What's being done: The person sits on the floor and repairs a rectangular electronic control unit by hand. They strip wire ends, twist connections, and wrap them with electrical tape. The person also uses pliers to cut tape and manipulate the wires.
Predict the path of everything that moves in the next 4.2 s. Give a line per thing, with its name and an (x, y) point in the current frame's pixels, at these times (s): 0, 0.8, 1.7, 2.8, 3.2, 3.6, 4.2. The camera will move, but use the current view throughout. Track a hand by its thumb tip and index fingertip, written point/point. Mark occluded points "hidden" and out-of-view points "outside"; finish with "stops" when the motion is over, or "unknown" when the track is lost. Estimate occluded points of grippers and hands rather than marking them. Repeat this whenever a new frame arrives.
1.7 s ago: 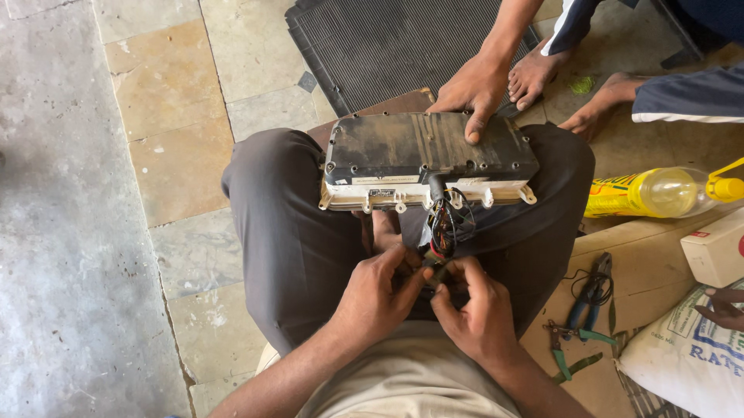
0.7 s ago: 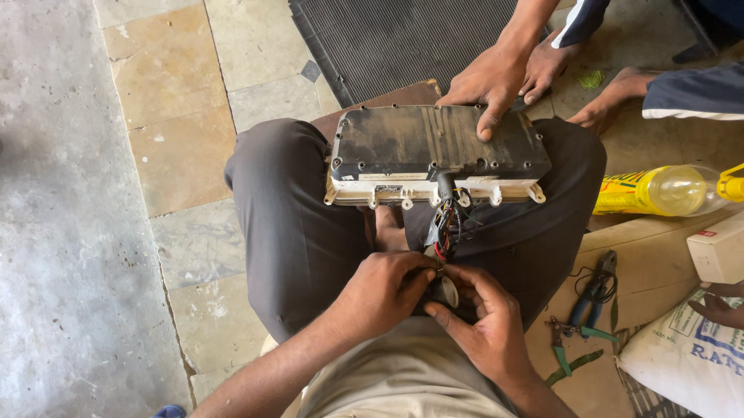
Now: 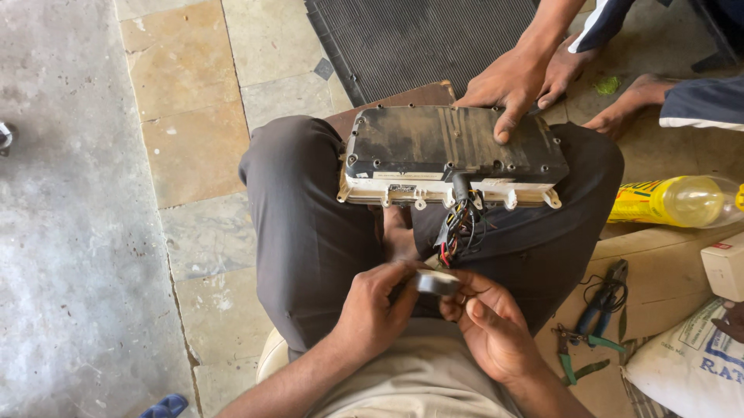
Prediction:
black electrical tape roll: (436, 282) (405, 246) (449, 276) (416, 244) (408, 261) (426, 274) (451, 291)
left hand: (416, 282)/(425, 269) (409, 265)/(394, 265) (433, 260)/(430, 257) (412, 262)/(418, 276) (428, 256)/(418, 261) (451, 262)/(449, 281) (421, 296)/(430, 278)
right hand: (476, 303)/(442, 278) (421, 291)/(445, 259) (461, 275)/(463, 262) (440, 296)/(452, 274) (426, 296)/(434, 259) (450, 293)/(466, 275) (465, 313)/(456, 287)

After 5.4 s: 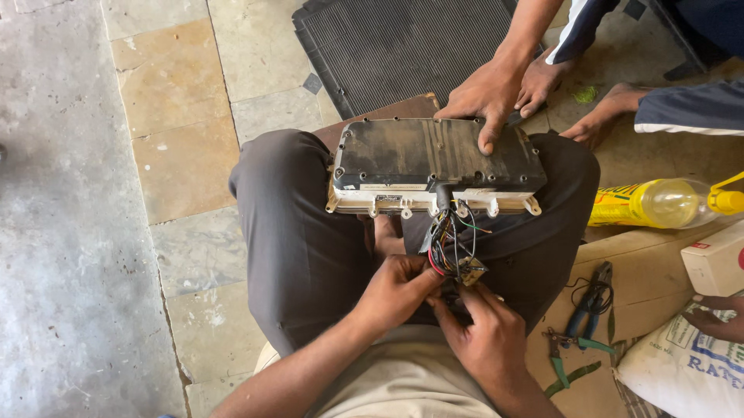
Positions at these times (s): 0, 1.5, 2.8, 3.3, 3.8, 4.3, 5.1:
black electrical tape roll: (449, 293) (470, 277) (580, 329) (581, 320) hidden hidden (673, 321)
left hand: (449, 267)/(447, 287) (455, 254)/(441, 280) (429, 281)/(423, 274) (424, 281)/(417, 276) (431, 281)/(427, 265) (428, 308)/(437, 279) (443, 293)/(449, 282)
right hand: (435, 301)/(453, 281) (463, 285)/(456, 264) (600, 319)/(580, 302) (566, 309)/(581, 303) (576, 255)/(595, 246) (463, 239)/(467, 216) (561, 343)/(606, 321)

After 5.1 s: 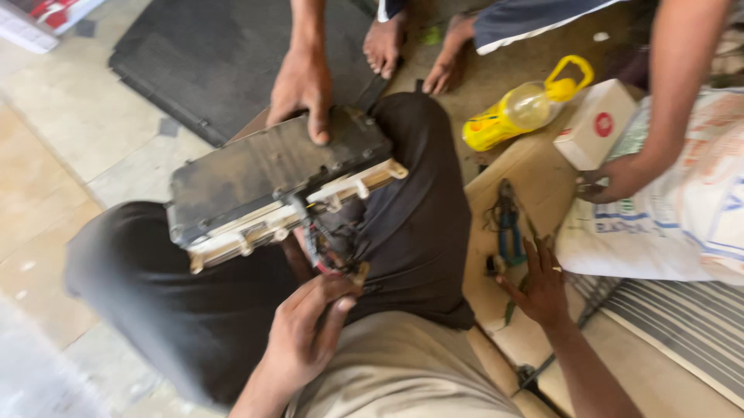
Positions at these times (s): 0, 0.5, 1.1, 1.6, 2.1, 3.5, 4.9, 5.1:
green-handled wire stripper: (511, 302) (511, 305) (566, 269) (311, 346) (334, 316) (448, 255) (522, 282) (522, 282)
multicolored wire harness with connector: (332, 248) (336, 244) (335, 243) (335, 242) (332, 240) (339, 234) (342, 242) (342, 241)
left hand: (352, 298)/(353, 286) (347, 287)/(354, 284) (343, 284)/(352, 283) (347, 289)/(351, 281) (352, 290)/(348, 280) (374, 297)/(351, 282) (311, 260)/(323, 249) (310, 259)/(321, 249)
right hand: (505, 273)/(533, 238) (515, 279)/(524, 267) (594, 226)/(568, 222) (383, 300)/(374, 258) (384, 301)/(370, 261) (451, 280)/(449, 227) (363, 244)/(360, 216) (362, 247)/(359, 215)

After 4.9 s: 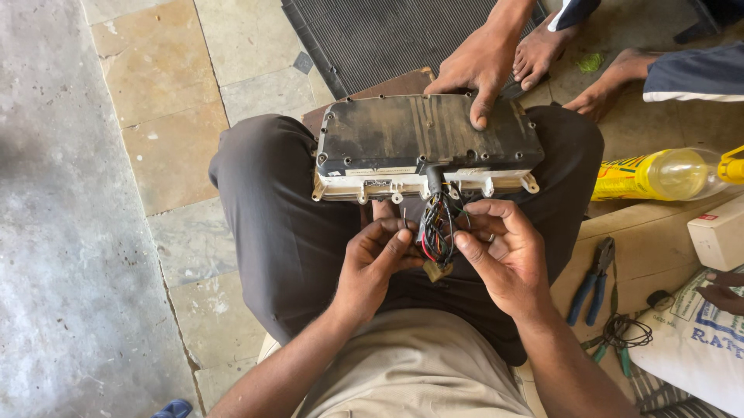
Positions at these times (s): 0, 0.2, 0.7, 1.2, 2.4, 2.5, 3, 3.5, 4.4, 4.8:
multicolored wire harness with connector: (439, 229) (439, 228) (438, 231) (441, 231) (446, 222) (445, 222) (444, 216) (443, 218) (436, 216) (436, 214)
left hand: (403, 235)/(414, 229) (403, 234)/(412, 229) (418, 230)/(428, 228) (427, 241)/(435, 232) (456, 260)/(417, 224) (466, 255)/(419, 220) (443, 232)/(417, 215) (455, 254)/(456, 240) (450, 240)/(452, 224) (450, 241)/(451, 224)
right hand: (462, 238)/(468, 210) (458, 240)/(466, 209) (459, 239)/(458, 212) (466, 230)/(478, 216) (466, 228)/(465, 203) (465, 228)/(466, 209) (465, 226)/(467, 212) (470, 228)/(473, 219) (473, 244)/(467, 234) (473, 246)/(468, 234)

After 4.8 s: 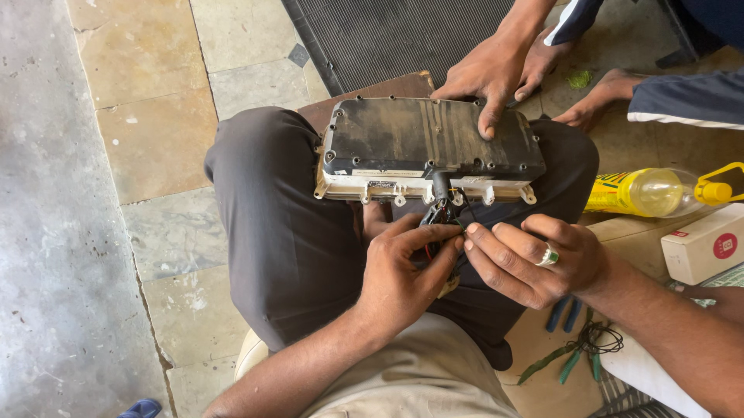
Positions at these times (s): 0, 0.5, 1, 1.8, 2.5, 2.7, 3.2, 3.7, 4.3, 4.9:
right hand: (478, 251)/(473, 239) (471, 231)/(483, 210) (487, 236)/(476, 223) (479, 225)/(476, 236) (482, 237)/(476, 232) (489, 237)/(495, 217) (482, 237)/(476, 238) (472, 233)/(464, 242) (471, 241)/(476, 231) (471, 232)/(479, 222)

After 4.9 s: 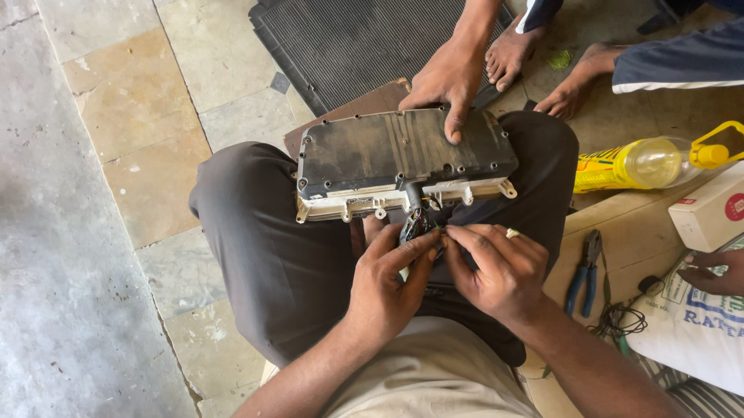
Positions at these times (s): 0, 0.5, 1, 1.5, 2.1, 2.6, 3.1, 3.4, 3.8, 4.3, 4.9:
black electrical tape roll: (651, 286) (651, 286) (651, 286) (651, 286) (651, 286) (651, 286) (651, 286) (651, 286) (654, 283) (657, 280) (403, 124)
multicolored wire harness with connector: (418, 224) (417, 228) (415, 228) (414, 226) (413, 226) (411, 227) (410, 227) (416, 231) (429, 232) (427, 252) (427, 252)
left hand: (431, 254)/(435, 231) (418, 258)/(434, 234) (419, 255)/(434, 234) (421, 255)/(431, 234) (417, 255)/(430, 233) (420, 254)/(426, 235) (411, 254)/(418, 241) (408, 247)/(390, 219) (418, 261)/(391, 219) (375, 264)/(367, 247) (408, 169)/(383, 68)
right hand: (449, 236)/(454, 226) (446, 249)/(443, 246) (433, 242)/(436, 236) (450, 236)/(450, 227) (449, 247)/(447, 228) (439, 242)/(433, 226) (441, 238)/(431, 235) (443, 241)/(437, 230) (611, 268)/(639, 258) (645, 276)/(650, 276) (418, 147)/(413, 111)

